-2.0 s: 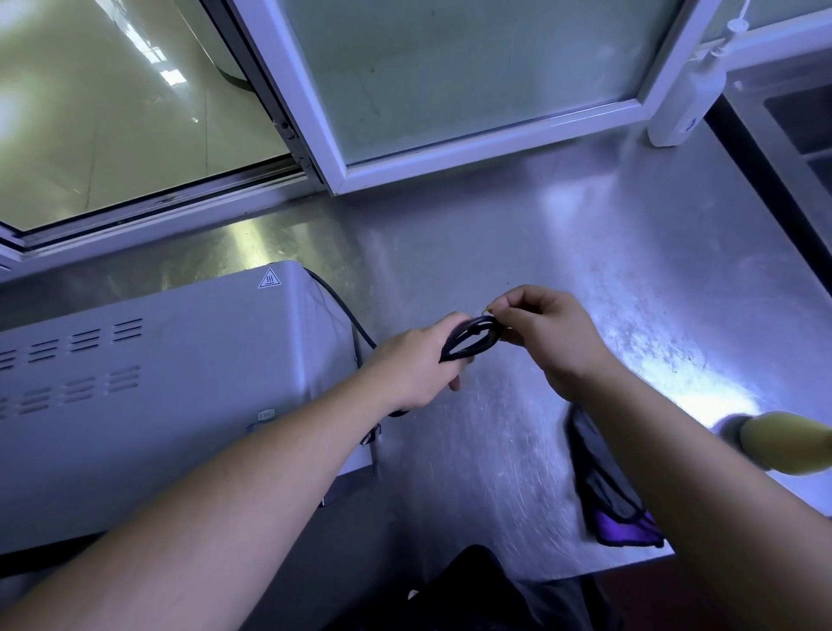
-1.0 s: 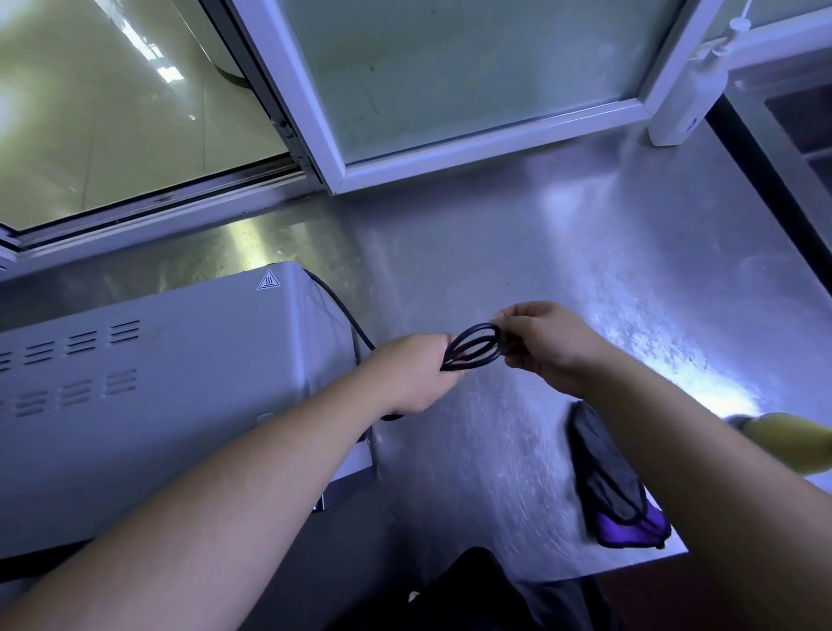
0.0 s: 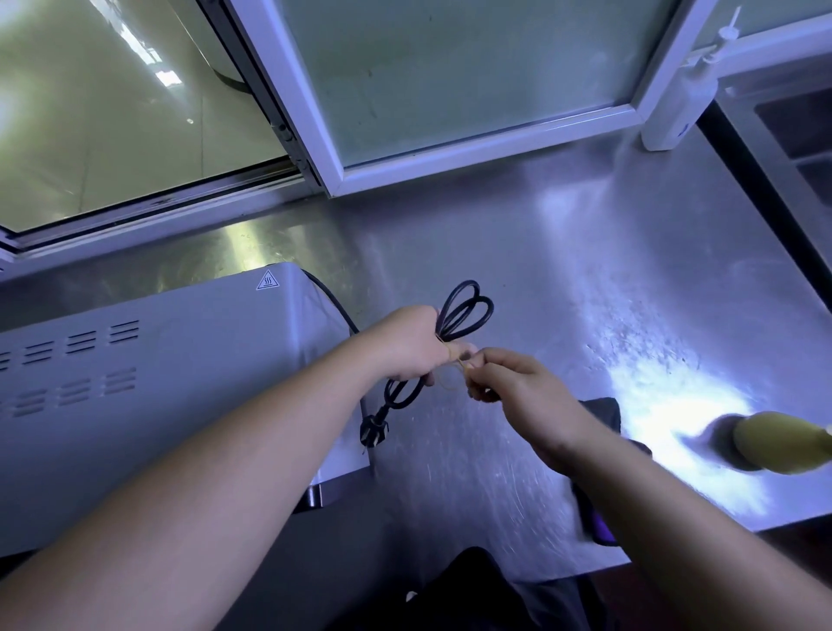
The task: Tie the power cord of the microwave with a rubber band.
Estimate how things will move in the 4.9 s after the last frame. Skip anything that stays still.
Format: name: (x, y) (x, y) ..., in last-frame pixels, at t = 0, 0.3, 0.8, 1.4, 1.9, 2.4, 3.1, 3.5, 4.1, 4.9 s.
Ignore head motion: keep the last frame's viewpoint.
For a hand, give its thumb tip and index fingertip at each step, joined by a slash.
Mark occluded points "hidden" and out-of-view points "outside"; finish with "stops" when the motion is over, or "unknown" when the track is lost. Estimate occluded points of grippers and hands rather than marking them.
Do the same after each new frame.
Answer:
black power cord: (441, 333) (439, 334) (434, 326) (454, 369) (461, 381) (468, 347) (443, 350) (432, 343) (418, 330) (425, 333)
thin yellow rubber band: (458, 360) (463, 347) (430, 344) hidden hidden hidden hidden (451, 375) (449, 368) (482, 318)
left hand: (477, 347)/(443, 350) (476, 365)/(454, 347) (470, 336)/(448, 340) (438, 377)/(450, 377) (438, 384)/(448, 382) (450, 373)/(455, 370) (458, 371)/(451, 369) (453, 355)/(449, 349) (444, 332)/(441, 317) (440, 338)/(442, 319)
right hand: (470, 372)/(474, 392) (499, 357)/(498, 372) (455, 369)/(462, 378) (499, 379)/(495, 375) (512, 347)/(507, 351) (483, 406)/(480, 392) (478, 407)/(480, 395) (501, 398)/(491, 390) (467, 369)/(470, 370) (484, 327)/(479, 340)

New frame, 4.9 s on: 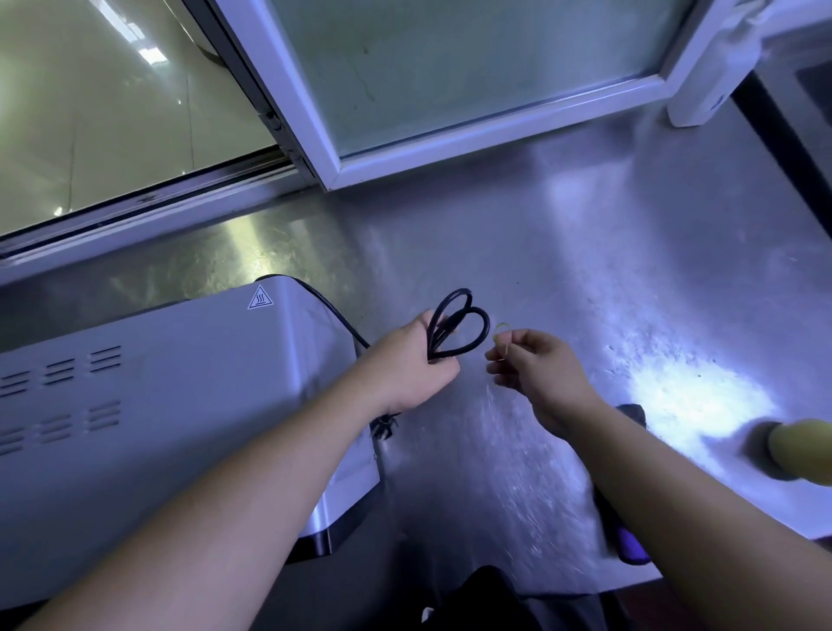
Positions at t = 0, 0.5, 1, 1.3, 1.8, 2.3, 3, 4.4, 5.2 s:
black power cord: (435, 349) (440, 360) (441, 373) (453, 383) (470, 344) (451, 363) (446, 349) (472, 413) (465, 411)
thin yellow rubber band: (502, 338) (490, 365) (477, 407) (512, 361) (497, 386) (480, 414) (456, 428) (509, 448) (468, 411)
left hand: (453, 355)/(454, 331) (466, 353)/(462, 339) (464, 375)/(443, 395) (459, 385)/(440, 398) (440, 382)/(443, 398) (479, 389)/(457, 387) (468, 367)/(475, 345) (430, 404)/(452, 415) (449, 409)/(446, 422)
right hand: (500, 337)/(495, 352) (494, 355)/(487, 361) (491, 356)/(481, 356) (524, 339)/(511, 332) (464, 399)/(452, 400) (489, 398)/(483, 416) (482, 399)/(482, 419) (528, 371)/(517, 372) (483, 411)/(464, 395)

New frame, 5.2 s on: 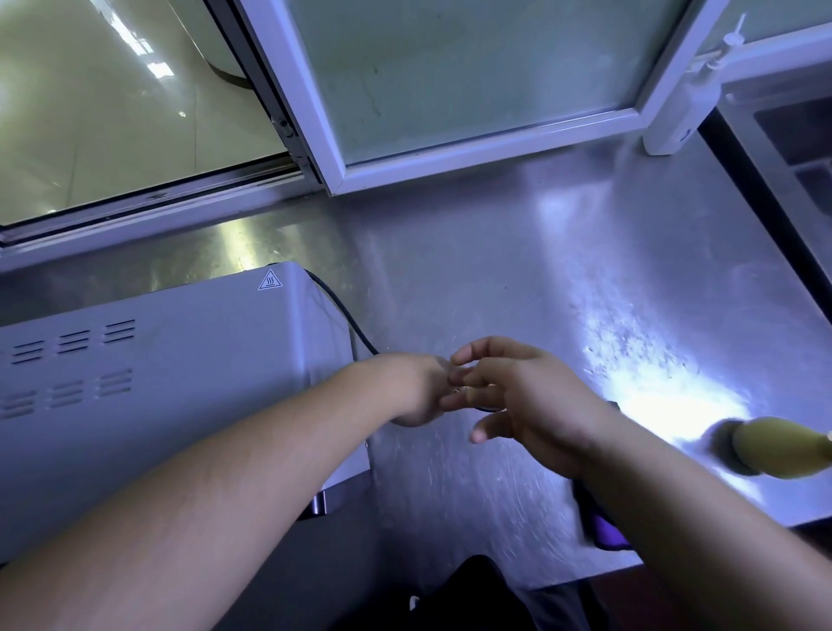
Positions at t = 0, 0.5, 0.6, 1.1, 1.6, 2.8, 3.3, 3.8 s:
black power cord: (455, 393) (437, 355) (439, 356) (439, 350) (439, 332) (422, 335) (405, 322) (395, 311)
thin yellow rubber band: (458, 374) (439, 356) (441, 357) (437, 350) (437, 330) hidden hidden (395, 313)
left hand: (440, 391)/(437, 401) (459, 374)/(451, 362) (463, 377)/(455, 366) (452, 366)/(443, 362) (452, 335)/(438, 340) (405, 335)/(405, 327) (389, 350)/(400, 336) (386, 348)/(396, 347)
right hand: (472, 382)/(455, 368) (472, 333)/(485, 290) (457, 328)/(469, 294) (488, 304)/(494, 325) (476, 336)/(465, 333) (427, 332)/(424, 350) (419, 329)/(424, 341) (446, 345)/(441, 352)

